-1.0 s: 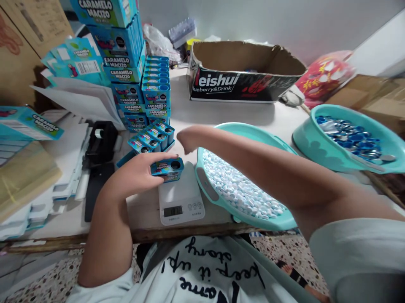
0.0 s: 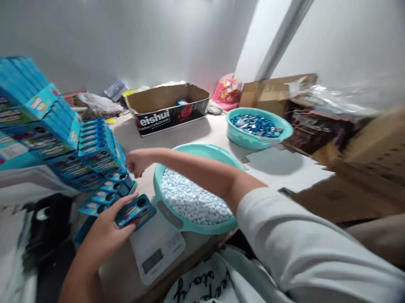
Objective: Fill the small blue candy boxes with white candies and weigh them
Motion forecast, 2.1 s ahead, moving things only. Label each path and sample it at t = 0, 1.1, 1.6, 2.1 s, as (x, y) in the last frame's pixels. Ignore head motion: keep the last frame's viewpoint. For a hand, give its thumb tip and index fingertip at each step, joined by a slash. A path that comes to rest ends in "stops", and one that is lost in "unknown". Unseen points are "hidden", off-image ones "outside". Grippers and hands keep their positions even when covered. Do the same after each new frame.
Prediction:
right hand: (140, 179)/(135, 177) (207, 123)/(203, 126) (250, 142)/(258, 130) (268, 164)/(260, 154)

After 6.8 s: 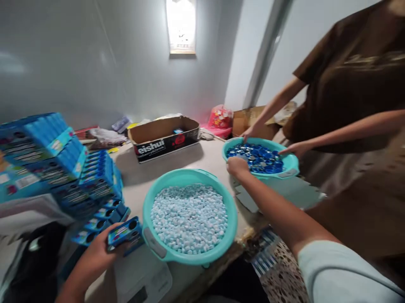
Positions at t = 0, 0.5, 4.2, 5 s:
teal basin of shiny blue pieces: (261, 162) (255, 164) (182, 196) (182, 196)
left hand: (131, 243)/(125, 229) (130, 245)/(126, 225) (107, 231)/(106, 216) (115, 238)/(112, 241)
right hand: (227, 164)/(229, 164) (227, 166)/(231, 166) (127, 222)/(128, 225) (127, 221)/(132, 226)

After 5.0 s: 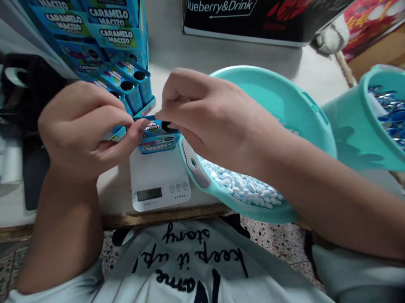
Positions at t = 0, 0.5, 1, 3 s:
small blue candy box: (158, 136) (158, 136) (158, 136) (151, 131)
left hand: (142, 130)/(137, 132) (152, 131)/(151, 129) (152, 141)/(158, 127) (156, 140)/(153, 103)
right hand: (173, 111)/(170, 125) (162, 121)/(162, 127) (171, 122)/(176, 134) (167, 128)/(162, 108)

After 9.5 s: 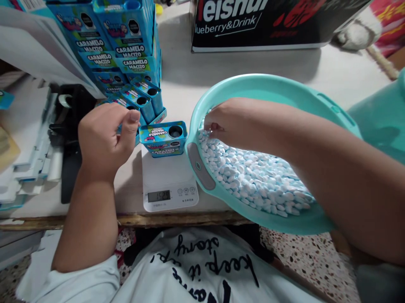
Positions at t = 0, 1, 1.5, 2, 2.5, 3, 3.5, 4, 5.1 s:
left hand: (134, 114)/(131, 134) (136, 116)/(133, 135) (138, 113)/(129, 136) (136, 113)/(126, 137) (133, 116)/(132, 136) (132, 115)/(132, 134) (134, 115)/(135, 134) (142, 117)/(141, 133) (170, 148)/(158, 108)
right hand: (197, 133)/(210, 132) (215, 135)/(208, 135) (219, 141)/(211, 139) (217, 123)/(211, 119) (181, 121)/(175, 124) (180, 120)/(162, 123) (203, 124)/(202, 122) (210, 144)/(211, 134) (213, 145)/(217, 143)

